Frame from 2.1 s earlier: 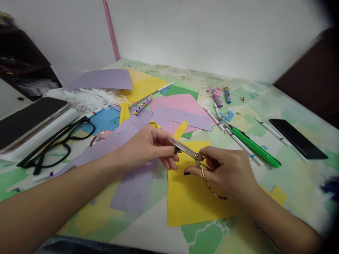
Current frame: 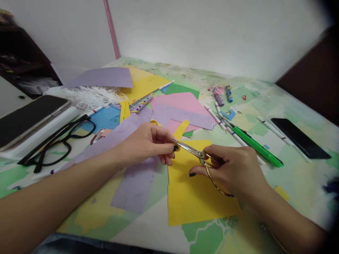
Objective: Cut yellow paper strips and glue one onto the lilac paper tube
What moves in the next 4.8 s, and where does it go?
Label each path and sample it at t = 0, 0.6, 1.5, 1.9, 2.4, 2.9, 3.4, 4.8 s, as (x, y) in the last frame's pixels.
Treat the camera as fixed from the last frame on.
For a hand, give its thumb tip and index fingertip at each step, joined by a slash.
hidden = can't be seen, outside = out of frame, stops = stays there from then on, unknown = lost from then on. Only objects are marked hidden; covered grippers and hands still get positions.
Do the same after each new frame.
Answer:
metal scissors with gold handles: (202, 155) (202, 155) (203, 154) (214, 144) (204, 142) stops
small folded yellow paper piece: hidden (175, 144) (175, 144) (182, 144) (184, 145) (190, 151) stops
left hand: (177, 150)/(179, 151) (175, 152)/(176, 150) (174, 151)/(175, 150) (181, 147)/(183, 146) (183, 147)/(185, 147) (190, 155)/(194, 156) (190, 153)/(193, 157) (191, 153)/(194, 153)
right hand: (188, 167)/(210, 168) (189, 167)/(209, 166) (190, 163)/(210, 163) (196, 147)/(204, 150) (208, 149)/(203, 144) (195, 155)/(194, 153) (196, 155)/(192, 156) (196, 153)/(195, 156)

